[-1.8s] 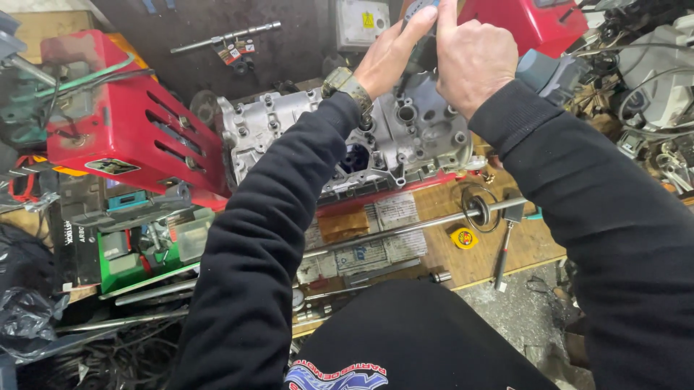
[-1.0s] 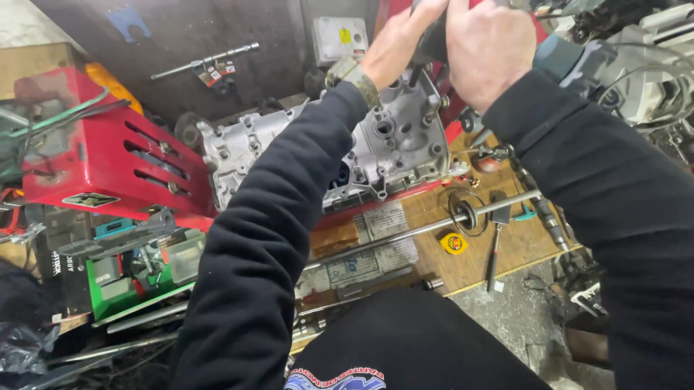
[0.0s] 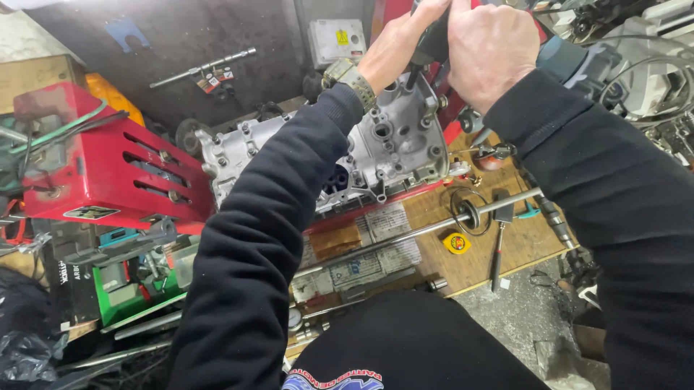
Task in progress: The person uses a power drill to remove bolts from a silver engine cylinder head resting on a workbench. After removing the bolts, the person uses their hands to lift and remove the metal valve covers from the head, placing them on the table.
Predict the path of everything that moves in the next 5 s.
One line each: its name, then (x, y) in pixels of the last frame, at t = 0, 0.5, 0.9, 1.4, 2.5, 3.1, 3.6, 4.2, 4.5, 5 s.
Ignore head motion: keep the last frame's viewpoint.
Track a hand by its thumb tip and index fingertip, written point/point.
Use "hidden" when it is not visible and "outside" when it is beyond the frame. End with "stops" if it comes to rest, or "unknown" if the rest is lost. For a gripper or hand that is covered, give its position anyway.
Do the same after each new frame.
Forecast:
teal cordless power drill: (504, 46) (501, 41) (497, 29) (485, 25) (485, 24) (525, 45) (545, 95) (543, 89) (545, 89) (551, 103)
left hand: (432, 9)/(446, 15) outside/(447, 12) outside outside/(432, 5) outside/(426, 1) (437, 4)/(435, 26) (469, 62)/(476, 71) (467, 62)/(472, 71) (466, 62)/(468, 78) (475, 77)/(479, 88)
right hand: (472, 43)/(474, 14) (470, 42)/(471, 13) (456, 18)/outside (451, 24)/(449, 2) (451, 21)/(446, 3) (474, 46)/(486, 14) (493, 78)/(502, 33) (492, 86)/(506, 54) (492, 86)/(500, 56) (478, 105)/(505, 51)

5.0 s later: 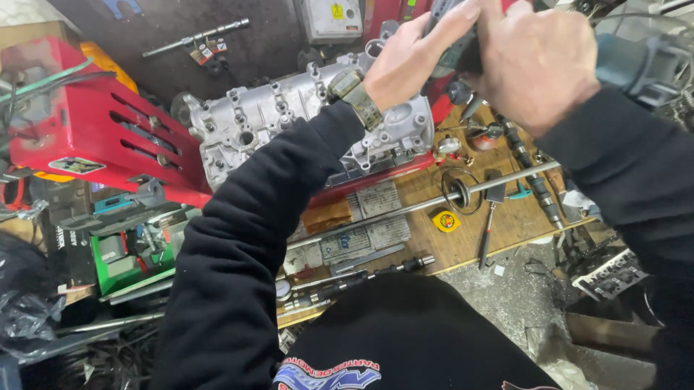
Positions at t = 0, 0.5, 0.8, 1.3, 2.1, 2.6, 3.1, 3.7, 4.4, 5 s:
teal cordless power drill: (548, 56) (542, 81) (536, 86) (540, 89) (469, 107) (460, 103) (459, 106) (441, 95) (442, 83) (448, 84)
left hand: (465, 20)/(473, 41) (465, 53)/(466, 76) (463, 49)/(466, 81) (464, 48)/(472, 72) (407, 84)/(403, 103) (401, 84)/(410, 91) (402, 78)/(404, 100) (389, 62)/(387, 88) (394, 61)/(403, 77) (393, 49)/(406, 66)
right hand: (473, 64)/(503, 1) (489, 77)/outside (488, 99)/(499, 4) (500, 76)/(502, 19) (437, 94)/(432, 35) (434, 90)/(423, 30) (438, 88)/(426, 28) (423, 70)/(410, 12) (427, 70)/(418, 17) (431, 68)/(430, 29)

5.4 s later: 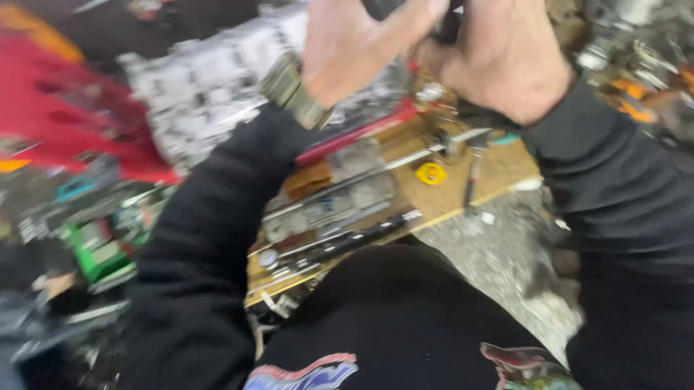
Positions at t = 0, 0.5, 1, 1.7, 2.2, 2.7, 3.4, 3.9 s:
teal cordless power drill: (450, 22) (581, 150) (525, 162) hidden hidden (428, 194) stops
bunch of dark bolts: hidden hidden hidden hidden (137, 167) (138, 168) (160, 175) (218, 149)
bunch of dark bolts: hidden hidden hidden hidden (406, 71) (395, 51) (368, 60) (308, 116)
left hand: (435, 17)/outside (471, 195)/(470, 156) (285, 183)/(284, 172) (194, 173)/(189, 161) (120, 167)/(125, 157) (155, 165)/(150, 151) (185, 161)/(183, 156) (238, 145)/(236, 141)

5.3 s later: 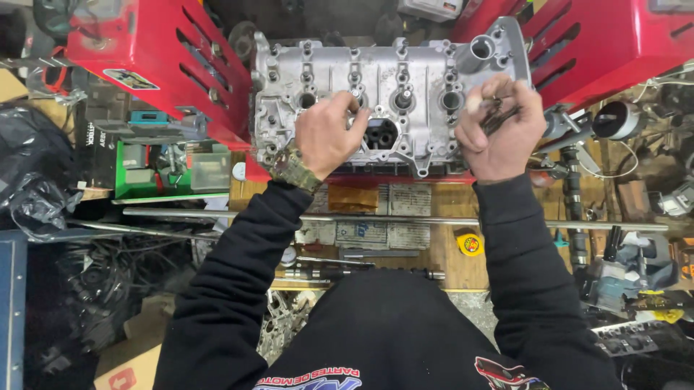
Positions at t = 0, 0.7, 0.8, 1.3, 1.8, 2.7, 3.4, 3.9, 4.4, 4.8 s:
bunch of dark bolts: (349, 113) (278, 119) (281, 116) (299, 116) (207, 127) (350, 232) (370, 227) (352, 221) stops
bunch of dark bolts: (497, 114) (454, 101) (480, 88) (574, 115) (523, 113) (413, 238) (391, 228) (369, 224) stops
left hand: (363, 108)/(351, 113) (297, 119)/(296, 104) (301, 120)/(300, 107) (304, 109)/(295, 106) (220, 95)/(233, 95) (361, 213)/(362, 226) (378, 228)/(375, 229) (352, 234)/(352, 225) (252, 59)/(255, 29) (264, 60)/(262, 52)
right hand: (516, 78)/(495, 94) (459, 103)/(475, 95) (473, 88)/(480, 89) (599, 77)/(577, 95) (512, 91)/(537, 103) (411, 223)/(412, 226) (398, 219)/(406, 217) (400, 238)/(401, 238) (503, 42)/(513, 22) (512, 34)/(512, 16)

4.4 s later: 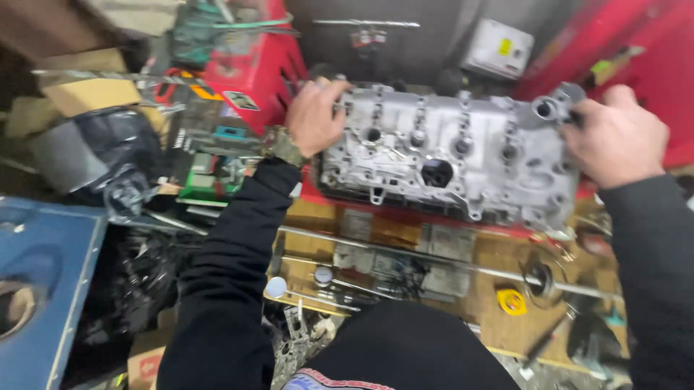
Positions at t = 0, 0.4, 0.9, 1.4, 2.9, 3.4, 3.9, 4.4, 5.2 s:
bunch of dark bolts: hidden (344, 106) (341, 88) (373, 113) (376, 111) (321, 69) (346, 88) (366, 77) (378, 72)
bunch of dark bolts: hidden (582, 112) (590, 96) (520, 118) (427, 104) (463, 99) (488, 82) (487, 81) (511, 100)
left hand: (340, 110)/(349, 88) (347, 111)/(347, 104) (342, 69)/(347, 71) (379, 115)/(377, 108) (382, 108)/(370, 106) (318, 47)/(320, 54) (353, 81)/(342, 82) (380, 81)/(373, 78) (391, 41)/(375, 54)
right hand: (574, 127)/(585, 111) (585, 123)/(586, 107) (589, 96)/(585, 88) (529, 122)/(526, 120) (415, 107)/(433, 109) (459, 76)/(456, 85) (492, 73)/(500, 72) (494, 76)/(496, 82) (513, 102)/(524, 105)

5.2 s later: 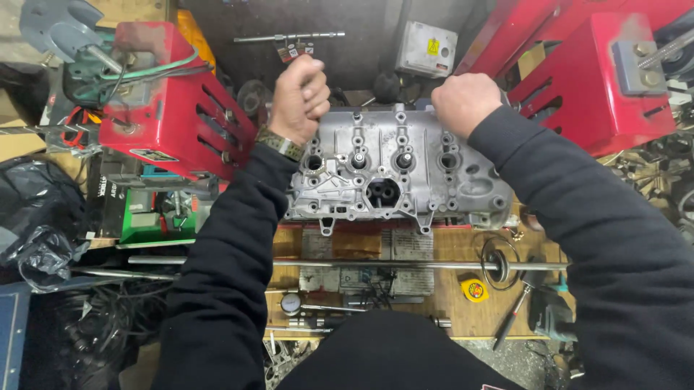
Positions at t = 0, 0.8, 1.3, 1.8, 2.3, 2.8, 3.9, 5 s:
bunch of dark bolts: (308, 95) (335, 174) (312, 313) (333, 334) (334, 332) (331, 315) (379, 290) (399, 295)
bunch of dark bolts: (445, 104) (574, 104) (523, 113) (492, 118) (493, 108) hidden (393, 282) (413, 295)
left hand: (315, 63)/(301, 78) (317, 150)/(319, 164) (313, 284)/(319, 289) (338, 301)/(344, 306) (336, 298)/(342, 302) (331, 285)/(342, 288) (373, 287)/(374, 277) (267, 195)/(242, 172)
right hand: (446, 106)/(457, 107) (568, 45)/(558, 44) unknown

